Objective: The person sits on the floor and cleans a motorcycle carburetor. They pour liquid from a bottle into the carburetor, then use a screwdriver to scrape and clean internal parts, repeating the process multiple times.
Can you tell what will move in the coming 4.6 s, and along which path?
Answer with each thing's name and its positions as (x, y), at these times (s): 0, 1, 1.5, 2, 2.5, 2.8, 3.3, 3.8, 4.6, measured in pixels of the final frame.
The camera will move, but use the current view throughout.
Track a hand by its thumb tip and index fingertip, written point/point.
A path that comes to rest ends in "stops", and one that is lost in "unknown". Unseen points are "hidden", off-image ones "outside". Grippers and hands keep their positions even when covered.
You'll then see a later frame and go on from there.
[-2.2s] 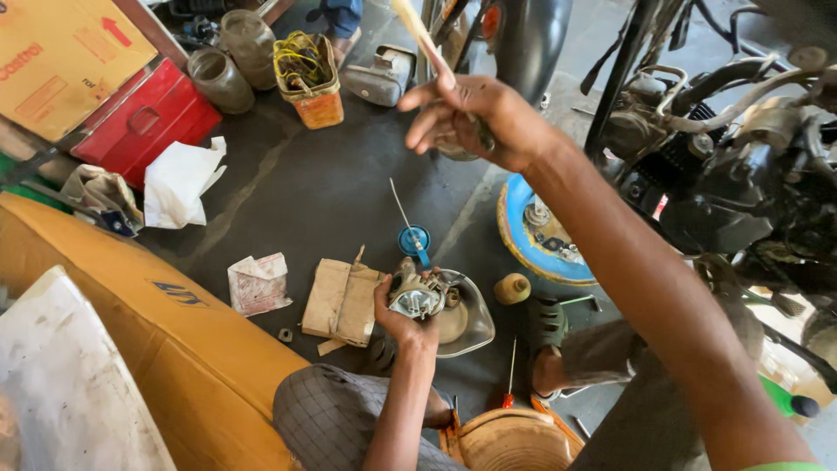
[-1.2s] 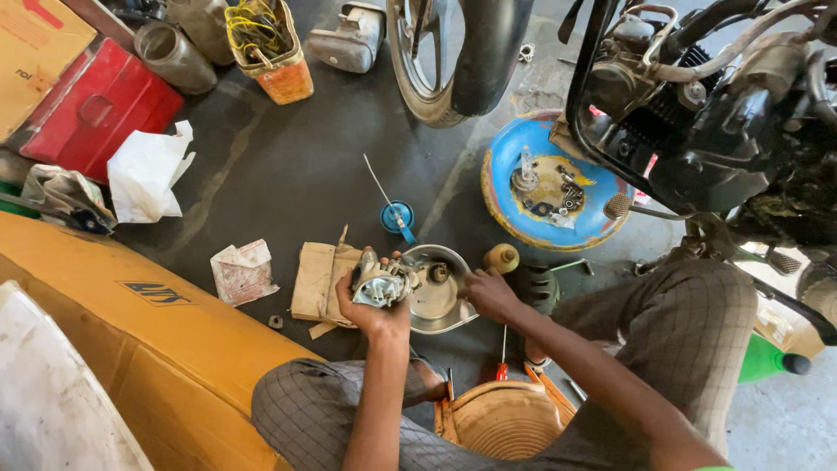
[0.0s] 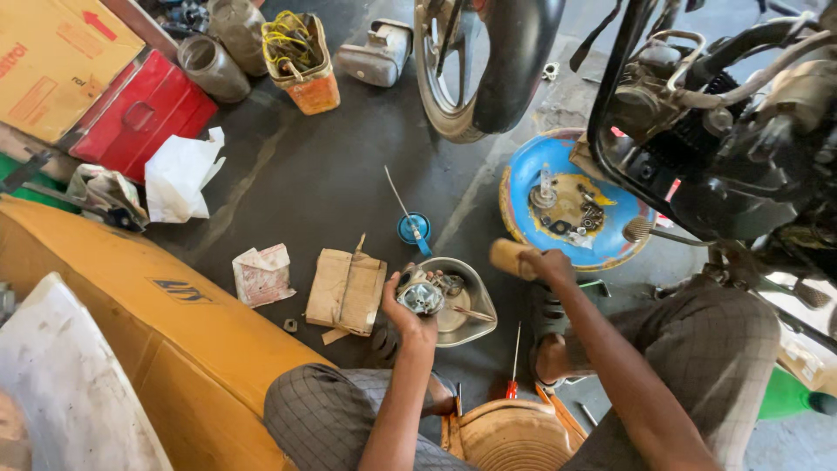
metal carburetor: (421, 294) (460, 296) (455, 294) (450, 291) (458, 298) (465, 298) (470, 307) (466, 306) (444, 300)
yellowish plastic squeeze bottle: (513, 258) (539, 258) (545, 271) (545, 278) (567, 279) (566, 279) (562, 286) (554, 292) (576, 291)
left hand: (393, 276)/(410, 268) (436, 274)/(452, 274) (428, 274)/(453, 272) (419, 273)/(448, 271) (429, 274)/(457, 274) (439, 273)/(460, 277) (452, 279)/(461, 284) (460, 276)/(465, 286) (419, 274)/(451, 270)
right hand: (511, 250)/(523, 255) (525, 289)/(538, 248) (532, 303)/(548, 255) (530, 316)/(543, 255) (552, 320)/(566, 257) (551, 321)/(571, 258) (541, 326)/(568, 259) (533, 337)/(550, 265) (564, 334)/(587, 269)

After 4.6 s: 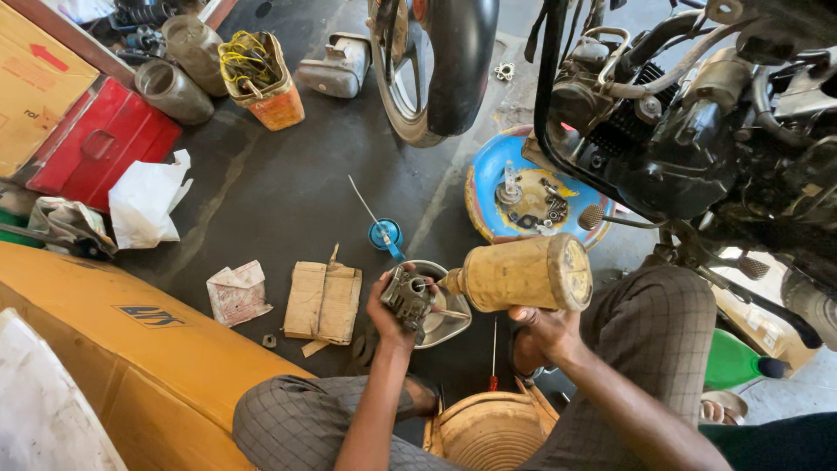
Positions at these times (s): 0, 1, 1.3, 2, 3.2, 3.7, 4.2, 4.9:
metal carburetor: (407, 297) (417, 294) (424, 294) (422, 306) (380, 287) stops
yellowish plastic squeeze bottle: (522, 275) (510, 277) (503, 286) (515, 271) (484, 262) (463, 251) (452, 268) (452, 270)
left hand: (381, 275)/(412, 267) (391, 276)/(416, 272) (403, 277)/(416, 273) (401, 271)/(430, 275) (348, 273)/(370, 263) stops
right hand: (511, 316)/(530, 253) (493, 318)/(507, 250) (489, 331)/(502, 253) (494, 314)/(515, 249) (483, 241)/(479, 254) (447, 250)/(469, 234) (435, 265)/(461, 250) (436, 267)/(462, 254)

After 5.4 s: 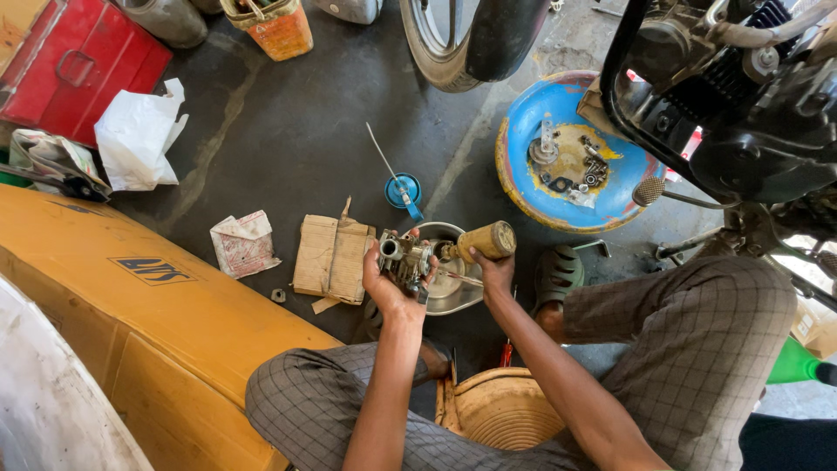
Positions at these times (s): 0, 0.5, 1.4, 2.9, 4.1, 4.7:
metal carburetor: (405, 259) (411, 257) (429, 260) (438, 270) (434, 273) (413, 279)
cream toothbrush: (460, 277) (460, 277) hidden (506, 238) (449, 269) (436, 304)
yellowish plastic squeeze bottle: (485, 243) (524, 246) (521, 258) stops
left hand: (371, 245)/(393, 234) (377, 240)/(399, 230) (399, 238)/(431, 226) (408, 252)/(424, 245) (403, 260)/(411, 256) (383, 266)/(395, 262)
right hand: (465, 238)/(497, 224) (519, 219)/(516, 231) (444, 278)/(428, 263) (517, 294)/(511, 260) (475, 346)/(465, 288) (447, 370)/(457, 303)

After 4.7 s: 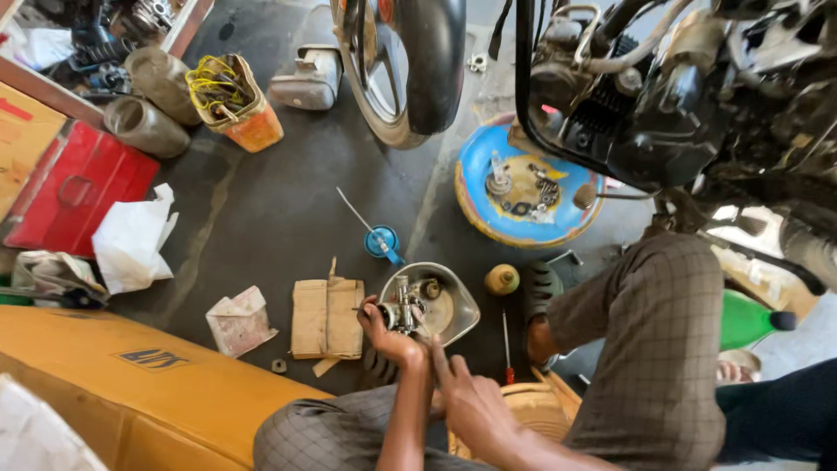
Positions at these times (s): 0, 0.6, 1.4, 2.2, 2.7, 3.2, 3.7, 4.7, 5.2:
metal carburetor: (399, 311) (407, 311) (407, 306) (420, 309) (410, 307) (422, 304) (416, 314) (398, 319) (393, 319)
cream toothbrush: (429, 335) (441, 324) (444, 317) (476, 344) (449, 336) (450, 324) (442, 323) (431, 337) (424, 341)
left hand: (369, 304)/(380, 299) (377, 300)/(380, 287) (370, 291)/(384, 278) (395, 303)/(407, 282) (406, 297)/(403, 283) (414, 296)/(409, 284) (383, 305)/(400, 298) (373, 319)/(368, 305) (371, 319)/(359, 305)
right hand: (445, 389)/(440, 322) (456, 360)/(444, 315) (463, 377)/(454, 325) (497, 380)/(484, 337) (487, 399)/(462, 336) (487, 399)/(463, 338) (473, 387)/(459, 334) (443, 381)/(434, 342) (435, 378)/(427, 337)

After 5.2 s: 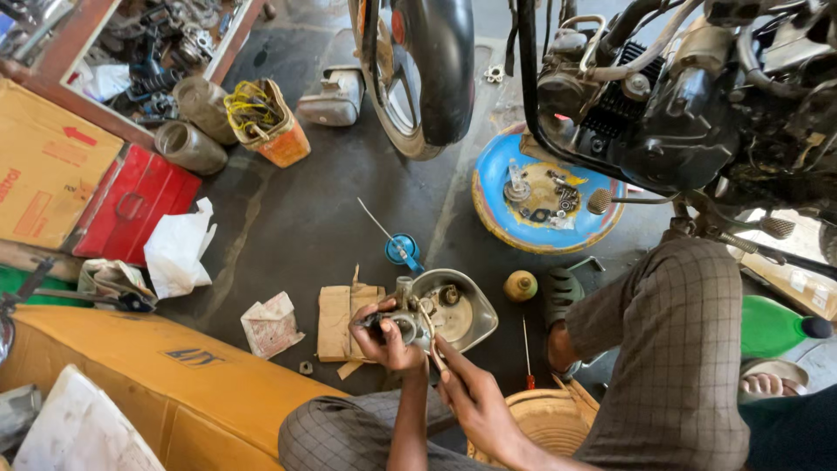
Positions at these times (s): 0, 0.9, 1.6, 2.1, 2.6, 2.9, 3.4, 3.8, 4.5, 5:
metal carburetor: (403, 321) (407, 319) (401, 313) (398, 315) (406, 318) (400, 316) (407, 313) (408, 320) (411, 320) (425, 315)
cream toothbrush: (433, 343) (439, 340) (434, 351) (443, 329) (445, 332) (442, 343) (482, 319) (436, 346) (469, 308) (452, 301)
left hand: (381, 320)/(371, 307) (399, 323)/(387, 308) (368, 312)/(371, 303) (363, 307)/(378, 288) (372, 300)/(382, 282) (374, 297)/(388, 281) (372, 297)/(396, 277) (370, 311)/(382, 301) (383, 292)/(396, 290) (400, 293)/(409, 293)
right hand: (444, 378)/(437, 339) (452, 367)/(443, 329) (445, 377)/(436, 336) (469, 391)/(455, 333) (468, 386)/(451, 339) (465, 388)/(452, 345) (510, 375)/(495, 328) (452, 396)/(444, 340) (501, 319)/(486, 311) (495, 302)/(461, 287)

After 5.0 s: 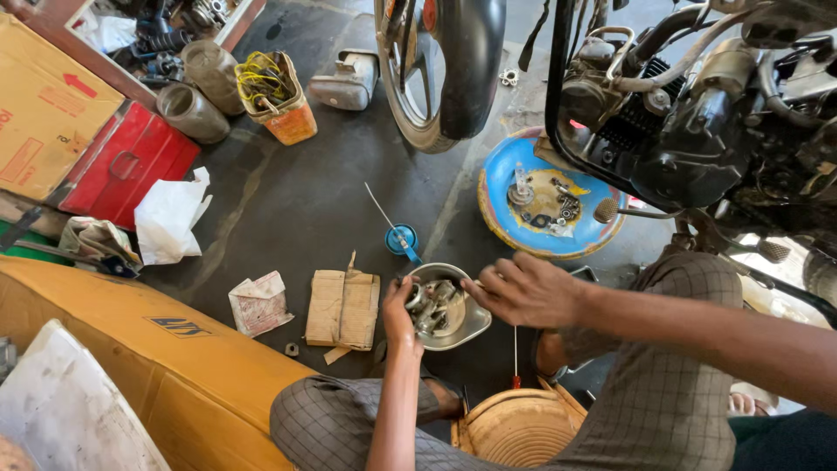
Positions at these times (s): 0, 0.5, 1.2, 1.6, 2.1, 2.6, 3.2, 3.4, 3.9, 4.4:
metal carburetor: (428, 304) (418, 300) (419, 291) (420, 278) (406, 273) (407, 276) (403, 279) (406, 280) (399, 281) (412, 276)
cream toothbrush: (460, 290) (455, 293) (442, 299) (438, 309) (440, 300) (435, 318) (432, 306) (429, 332) (435, 307) (455, 299)
left hand: (406, 279)/(415, 280) (391, 276)/(402, 277) (397, 285)/(397, 273) (399, 274)/(402, 258) (398, 275)/(378, 252) (401, 275)/(377, 251) (396, 277)/(373, 255) (395, 279)/(373, 255) (397, 277)/(370, 256) (411, 274)/(385, 250)
right hand: (503, 295)/(471, 278) (486, 302)/(475, 285) (457, 319)/(452, 303) (478, 347)/(455, 305) (477, 340)/(447, 300) (463, 355)/(444, 313) (464, 351)/(441, 310) (452, 356)/(438, 311) (480, 348)/(446, 306) (500, 339)/(474, 301)

